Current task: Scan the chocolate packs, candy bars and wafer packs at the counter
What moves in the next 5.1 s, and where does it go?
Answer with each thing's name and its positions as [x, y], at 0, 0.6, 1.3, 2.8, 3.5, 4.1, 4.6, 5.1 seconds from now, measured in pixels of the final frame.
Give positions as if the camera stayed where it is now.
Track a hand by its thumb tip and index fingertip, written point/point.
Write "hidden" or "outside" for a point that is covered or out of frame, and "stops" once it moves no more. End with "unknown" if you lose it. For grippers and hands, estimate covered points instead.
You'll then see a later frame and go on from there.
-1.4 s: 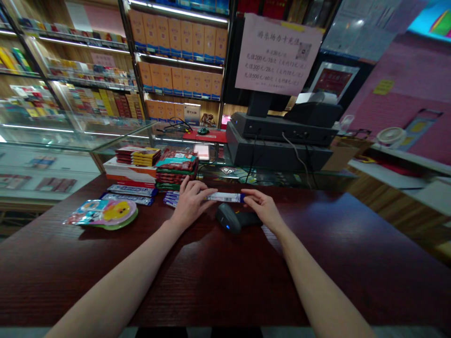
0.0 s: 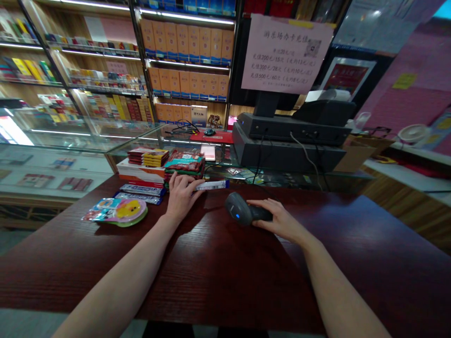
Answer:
blue and white wafer bar: [211, 185] [211, 186] [213, 186] [233, 192] [202, 190] [151, 187] [130, 188] [132, 189]
left hand: [203, 189]/[203, 181] [202, 190]/[203, 181] [204, 190]/[205, 181] [216, 192]/[219, 188] [189, 191]/[195, 183] [140, 187]/[144, 180] [119, 189]/[119, 187] [120, 198]/[122, 194]
right hand: [253, 222]/[247, 203] [254, 224]/[248, 208] [253, 230]/[247, 210] [255, 192]/[249, 187] [228, 199]/[225, 186] [177, 199]/[176, 191] [157, 198]/[154, 194] [160, 198]/[154, 198]

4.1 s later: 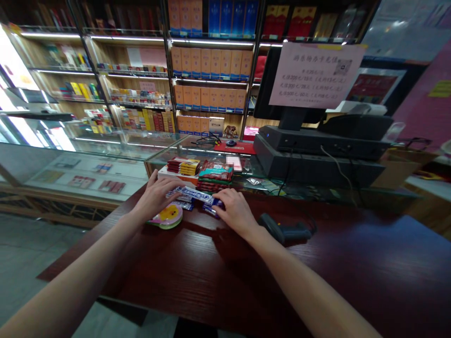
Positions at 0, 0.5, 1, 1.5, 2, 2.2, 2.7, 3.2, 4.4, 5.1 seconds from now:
blue and white wafer bar: [197, 194] [175, 194] stops
left hand: [181, 193]/[184, 187] [161, 194]/[160, 192] [159, 202]/[160, 198] [159, 202]/[161, 198] [158, 200]/[160, 197] [158, 196]/[160, 194] [174, 193]/[175, 192] [201, 196]/[201, 195] [218, 211]/[217, 210] [239, 180]/[240, 177]
right hand: [213, 206]/[212, 198] [193, 204]/[190, 200] [194, 204]/[188, 204] [193, 204]/[190, 204] [193, 201]/[189, 202] [194, 200]/[190, 201] [208, 201]/[204, 203] [242, 202]/[238, 201] [285, 207]/[280, 207] [287, 208]/[281, 208]

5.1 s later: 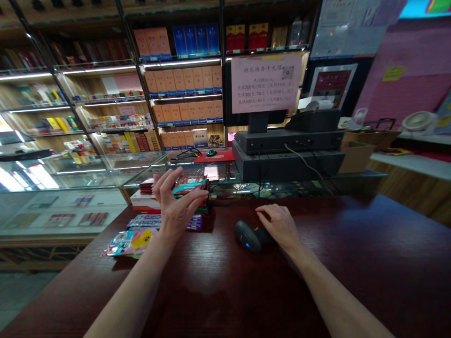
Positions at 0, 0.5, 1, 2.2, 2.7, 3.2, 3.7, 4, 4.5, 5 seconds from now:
dark gray barcode scanner: [254, 237] [254, 237] [254, 237] [254, 237] [254, 237] [254, 237] [254, 237] [252, 237] [246, 240] [218, 248]
left hand: [201, 194]/[202, 191] [202, 194]/[204, 193] [217, 235]/[218, 235] [217, 235]/[216, 239] [217, 237]/[215, 240] [216, 234]/[216, 237] [204, 223]/[208, 218] [210, 229]/[214, 225] [203, 218]/[206, 213] [200, 218]/[203, 213]
right hand: [261, 211]/[256, 213] [259, 213]/[255, 214] [246, 205]/[242, 204] [220, 176]/[215, 175] [217, 176]/[213, 172] [236, 196]/[230, 192] [249, 212]/[243, 210] [258, 219]/[252, 220] [253, 223]/[246, 226] [228, 229]/[222, 230]

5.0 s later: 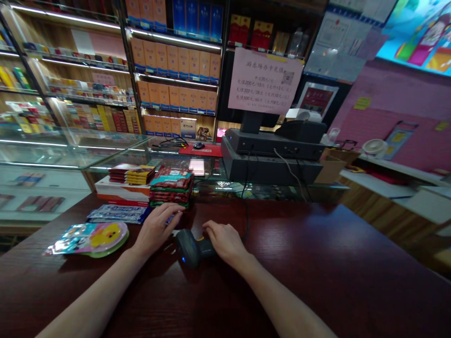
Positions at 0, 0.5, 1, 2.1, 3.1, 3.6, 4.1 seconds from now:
red and teal chocolate pack: [173, 177] [173, 177] [173, 177] [205, 199] [217, 199] [218, 199] [210, 206]
left hand: [179, 215]/[183, 210] [171, 198]/[173, 185] [173, 194]/[174, 178] [192, 207]/[204, 198] [193, 202]/[198, 188] [198, 212]/[199, 187] [195, 220]/[197, 185]
right hand: [208, 228]/[202, 228] [215, 220]/[209, 218] [221, 213]/[217, 206] [222, 212]/[223, 192] [224, 208]/[224, 204] [229, 204]/[227, 199] [218, 210]/[216, 204]

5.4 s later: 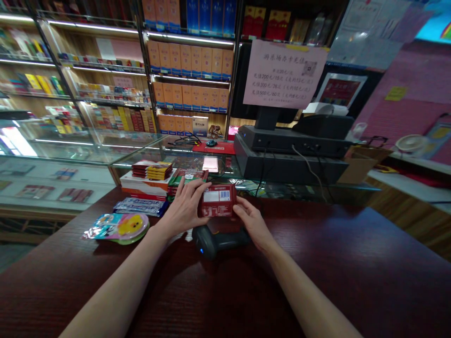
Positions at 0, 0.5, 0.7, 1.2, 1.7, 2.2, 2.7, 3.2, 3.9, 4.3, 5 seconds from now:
dark gray barcode scanner: [216, 241] [216, 241] [216, 241] [213, 242] [227, 227] [229, 230] [225, 238] [221, 244] [225, 244] stops
red and teal chocolate pack: [217, 201] [202, 201] [194, 203] [189, 206] [188, 206] [188, 207] [188, 207] [192, 204] [211, 205] [217, 206] [221, 204]
left hand: [207, 213]/[210, 183] [194, 213]/[196, 184] [186, 213]/[188, 187] [182, 218]/[183, 190] [181, 217]/[182, 191] [181, 216]/[183, 192] [181, 216]/[183, 191] [184, 215]/[184, 189] [201, 214]/[206, 191] [202, 212]/[211, 192] [200, 205]/[212, 194]
right hand: [233, 205]/[230, 196] [226, 217]/[225, 200] [224, 239]/[220, 215] [226, 254]/[216, 234] [237, 239]/[228, 216] [240, 242]/[231, 224] [238, 250]/[227, 227] [233, 259]/[223, 235] [229, 211]/[231, 195] [226, 211]/[229, 208] [232, 207]/[235, 208]

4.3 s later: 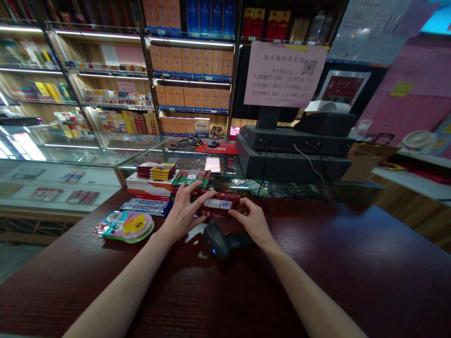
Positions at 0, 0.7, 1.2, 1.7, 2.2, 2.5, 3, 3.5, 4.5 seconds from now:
red and teal chocolate pack: [220, 205] [223, 203] [223, 203] [223, 202] [225, 205] [224, 203] [227, 200] [244, 192] [304, 202]
left hand: [205, 211]/[213, 191] [203, 205]/[214, 193] [201, 206]/[205, 209] [200, 207]/[202, 208] [205, 211]/[212, 200] [203, 210]/[209, 203] [206, 212]/[214, 197] [223, 206]/[234, 189] [288, 214]/[296, 198]
right hand: [228, 210]/[231, 207] [235, 206]/[237, 207] [239, 209]/[237, 205] [245, 207]/[238, 204] [244, 207]/[242, 205] [240, 212]/[240, 202] [243, 219]/[241, 195] [262, 209]/[257, 190] [322, 220]/[316, 201]

